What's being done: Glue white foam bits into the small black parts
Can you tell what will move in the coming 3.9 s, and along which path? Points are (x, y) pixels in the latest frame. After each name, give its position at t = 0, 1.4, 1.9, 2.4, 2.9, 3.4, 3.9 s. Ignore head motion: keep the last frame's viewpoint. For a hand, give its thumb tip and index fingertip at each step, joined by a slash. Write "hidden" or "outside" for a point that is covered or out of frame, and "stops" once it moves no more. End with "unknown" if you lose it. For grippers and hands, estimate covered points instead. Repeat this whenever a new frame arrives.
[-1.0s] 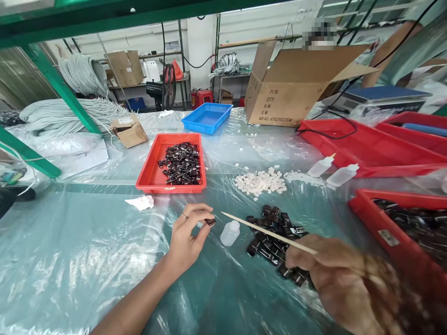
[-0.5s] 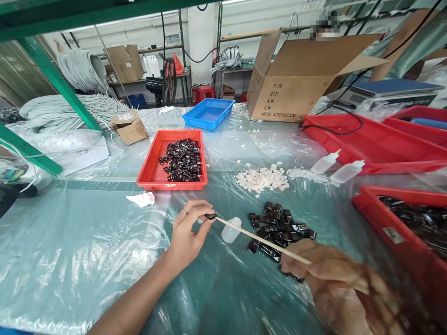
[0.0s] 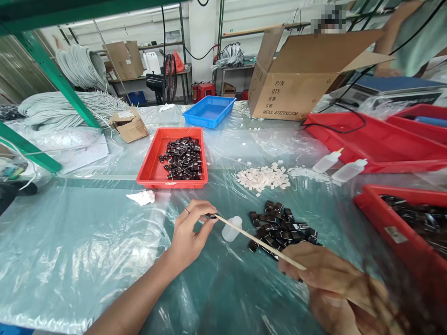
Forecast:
small black plastic part: (212, 216) (217, 221) (214, 216) (219, 221) (218, 222) (221, 226) (230, 235)
thin wooden stick: (264, 245) hidden (269, 218) (230, 199) stops
white foam bit: hidden hidden hidden hidden hidden (257, 199) (254, 230)
left hand: (213, 217)/(218, 214) (216, 221)/(224, 220) (215, 218)/(220, 216) (217, 222)/(224, 221) (218, 223)/(225, 223) (220, 227)/(226, 227) (233, 240)/(237, 235)

